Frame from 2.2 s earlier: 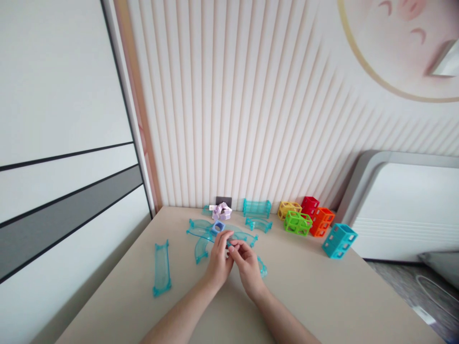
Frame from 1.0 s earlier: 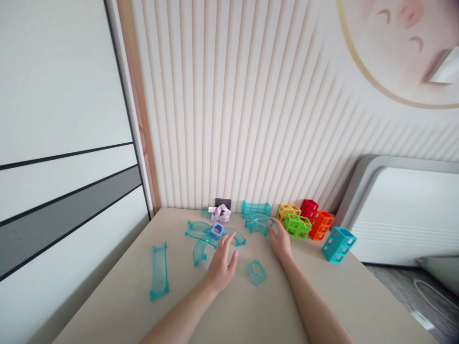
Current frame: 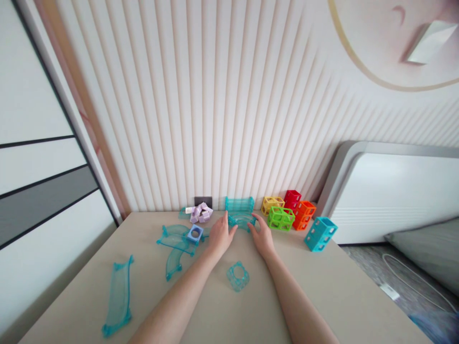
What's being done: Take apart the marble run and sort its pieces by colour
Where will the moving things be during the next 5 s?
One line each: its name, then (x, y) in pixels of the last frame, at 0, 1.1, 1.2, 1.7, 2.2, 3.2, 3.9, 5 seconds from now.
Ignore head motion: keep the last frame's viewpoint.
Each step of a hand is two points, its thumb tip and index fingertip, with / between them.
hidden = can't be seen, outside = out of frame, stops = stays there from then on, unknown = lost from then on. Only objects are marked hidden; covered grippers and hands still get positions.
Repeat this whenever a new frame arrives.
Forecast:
left hand: (234, 225)/(228, 212) (234, 224)/(228, 218) (234, 224)/(228, 218) (234, 225)/(228, 218) (233, 227)/(227, 224) (234, 228)/(227, 223) (224, 252)/(229, 242) (179, 255)/(189, 236)
right hand: (249, 223)/(250, 214) (248, 223)/(254, 212) (248, 223)/(254, 212) (247, 225)/(254, 215) (248, 228)/(252, 223) (249, 228)/(253, 223) (250, 229)/(255, 222) (227, 242)/(224, 233)

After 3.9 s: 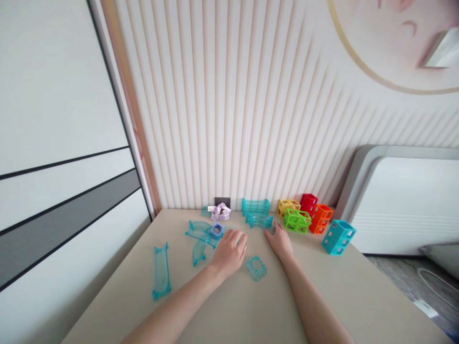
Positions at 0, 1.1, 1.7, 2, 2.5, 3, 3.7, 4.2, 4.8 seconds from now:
blue square block: (217, 230) (217, 230) (217, 230) (214, 233) (217, 222) (227, 224) (336, 259) (345, 265) (358, 273)
left hand: (244, 245)/(248, 237) (205, 246)/(213, 230) (203, 247)/(211, 233) (201, 246)/(209, 234) (199, 239)/(202, 230) stops
right hand: (267, 229)/(271, 223) (246, 238)/(243, 230) (220, 237)/(210, 228) (218, 237)/(212, 228) (214, 232)/(220, 220) (231, 232)/(233, 224) (321, 259)/(331, 247) unknown

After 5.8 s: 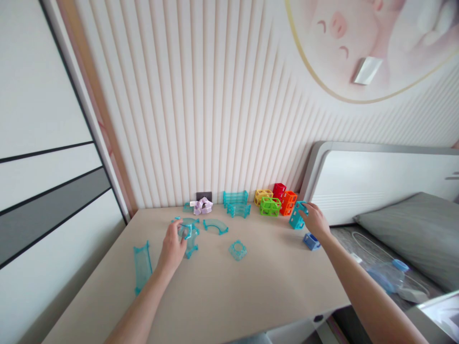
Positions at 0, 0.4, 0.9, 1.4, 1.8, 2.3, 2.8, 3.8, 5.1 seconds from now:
wavy clear teal track: (188, 229) (187, 230) (182, 229) (177, 228) (173, 227) (163, 219) (205, 230) (215, 232) (225, 228)
wavy clear teal track: (143, 267) (143, 267) (143, 267) (143, 267) (143, 267) (143, 267) (143, 267) (131, 262) (203, 228)
left hand: (183, 232)/(183, 222) (182, 233)/(183, 222) (178, 234)/(180, 221) (174, 236)/(177, 219) (172, 231)/(172, 219) (157, 221)/(152, 219) (196, 233)/(193, 224) (148, 270)/(147, 262) (204, 232)/(202, 221)
right hand: (300, 209)/(300, 203) (272, 208)/(272, 198) (264, 210)/(263, 201) (213, 228)/(208, 218) (179, 236)/(178, 226) (183, 231)/(183, 219) (217, 237)/(220, 220) (223, 240)/(219, 229) (223, 232)/(221, 235)

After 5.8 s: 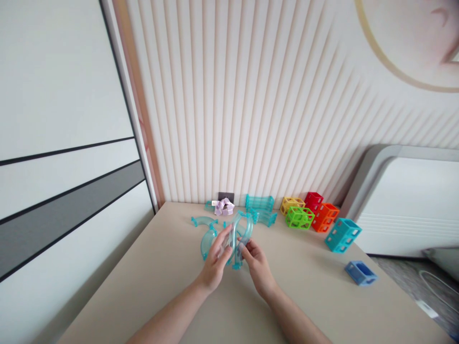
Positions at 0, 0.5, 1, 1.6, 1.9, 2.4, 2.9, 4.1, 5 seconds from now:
wavy clear teal track: (244, 237) (250, 237) (253, 236) (244, 237) (242, 237) (235, 250) (239, 249) (242, 241) (244, 254)
wavy clear teal track: (236, 236) (241, 230) (234, 221) (218, 219) (215, 219) (231, 221) (242, 234) (243, 235) (245, 249)
left hand: (230, 246)/(230, 227) (239, 255)/(239, 233) (223, 237)/(228, 231) (202, 226)/(207, 224) (201, 226)/(206, 227) (215, 231)/(218, 232) (219, 237)/(231, 241) (232, 249)/(229, 238) (245, 265)/(247, 250)
right hand: (240, 243)/(236, 243) (248, 239)/(243, 234) (249, 239)/(245, 232) (253, 240)/(246, 234) (256, 240)/(246, 232) (254, 246)/(236, 240) (255, 246)/(239, 240) (260, 236)/(263, 221) (267, 235)/(255, 233)

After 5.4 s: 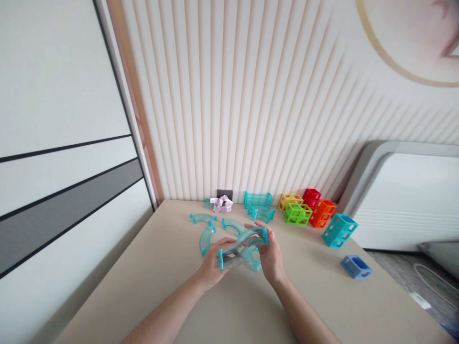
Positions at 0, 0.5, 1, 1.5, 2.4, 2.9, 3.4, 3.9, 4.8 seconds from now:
wavy clear teal track: (242, 249) (241, 249) (241, 235) (239, 238) (250, 229) (280, 231) (269, 233) (265, 233) (260, 232)
wavy clear teal track: (242, 245) (241, 244) (241, 229) (239, 232) (250, 225) (280, 227) (269, 229) (265, 229) (260, 229)
curved clear teal track: (235, 226) (235, 226) (235, 226) (235, 226) (235, 226) (235, 226) (233, 229) (226, 233) (225, 235)
left hand: (243, 259)/(245, 251) (243, 261)/(245, 252) (228, 237)/(220, 220) (220, 231)/(219, 218) (225, 240)/(222, 221) (254, 258)/(253, 238) (251, 259)/(247, 245) (240, 266)/(239, 253) (230, 257)/(236, 257)
right hand: (270, 230)/(256, 225) (263, 231)/(254, 230) (263, 232)/(253, 226) (250, 236)/(248, 234) (263, 230)/(259, 228) (291, 233)/(286, 231) (282, 237)/(276, 234) (278, 236)/(272, 226) (275, 239)/(264, 227)

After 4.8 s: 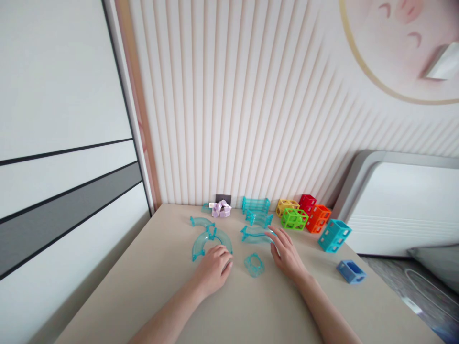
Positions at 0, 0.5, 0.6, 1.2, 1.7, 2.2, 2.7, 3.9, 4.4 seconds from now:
wavy clear teal track: (259, 237) (261, 236) (262, 237) (260, 248) (264, 252) stops
wavy clear teal track: (259, 233) (261, 232) (262, 233) (260, 244) (264, 246) stops
clear teal square plate with hole: (254, 265) (254, 265) (254, 265) (254, 265) (255, 272) (245, 274) (245, 271) (227, 242) (227, 242)
small clear teal plate: (206, 207) (206, 207) (206, 207) (206, 207) (206, 207) (206, 207) (206, 208) (216, 229) (215, 232)
left hand: (230, 262)/(235, 262) (229, 262)/(234, 263) (229, 262)/(233, 264) (229, 261)/(233, 264) (229, 261)/(234, 263) (225, 250)/(232, 247) (209, 209)/(207, 205) (215, 233)/(216, 225) (211, 234)/(215, 230)
right hand: (273, 244)/(263, 232) (269, 243)/(262, 234) (270, 243)/(264, 235) (271, 256)/(262, 247) (251, 280)/(250, 270) (243, 286)/(238, 278) (243, 286)/(241, 284) (225, 245)/(223, 232) (228, 251)/(227, 233)

